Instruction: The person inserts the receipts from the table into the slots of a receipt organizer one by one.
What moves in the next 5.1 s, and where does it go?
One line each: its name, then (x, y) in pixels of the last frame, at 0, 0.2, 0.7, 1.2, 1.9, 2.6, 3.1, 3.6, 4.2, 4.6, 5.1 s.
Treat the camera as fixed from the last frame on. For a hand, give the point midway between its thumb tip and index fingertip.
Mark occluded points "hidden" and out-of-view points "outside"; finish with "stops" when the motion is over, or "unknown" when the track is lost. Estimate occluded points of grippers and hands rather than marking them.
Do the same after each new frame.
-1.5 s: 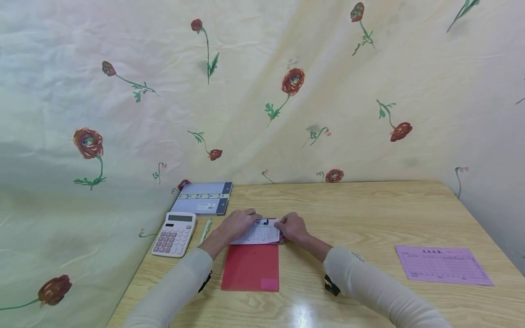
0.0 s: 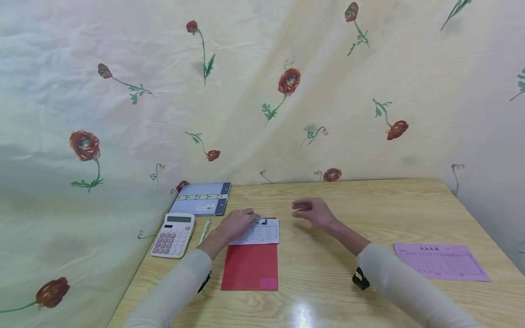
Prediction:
pink paper receipt: (441, 261) (441, 261) (441, 261) (441, 261) (441, 261) (441, 261) (442, 261) (442, 259) (424, 253) (401, 245) (346, 237)
right hand: (302, 209) (310, 206) (346, 208) (397, 223) (460, 240) (471, 249) (472, 253) (474, 250) (455, 238) (426, 232) (370, 223)

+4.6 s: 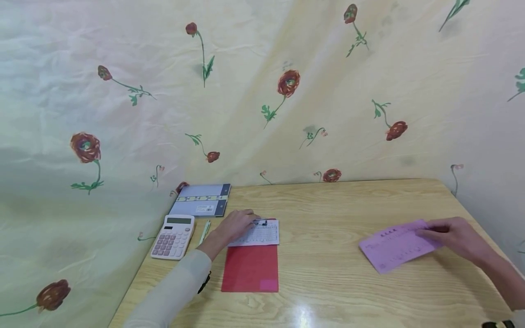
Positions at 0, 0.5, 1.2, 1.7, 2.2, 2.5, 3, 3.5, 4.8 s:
pink paper receipt: (400, 245) (346, 237) (293, 235) (281, 238) (273, 242) (264, 244) (257, 239) (256, 240) (253, 237)
right hand: (426, 232) (369, 223) (316, 227) (304, 229) (301, 232) (289, 229) (284, 229) (283, 226) (282, 232)

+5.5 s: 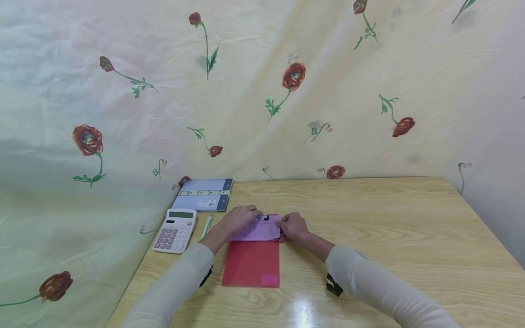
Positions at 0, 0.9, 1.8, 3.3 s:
left hand: (269, 217) (269, 217) (269, 217) (252, 239)
right hand: (285, 226) (285, 226) (294, 223) (287, 240)

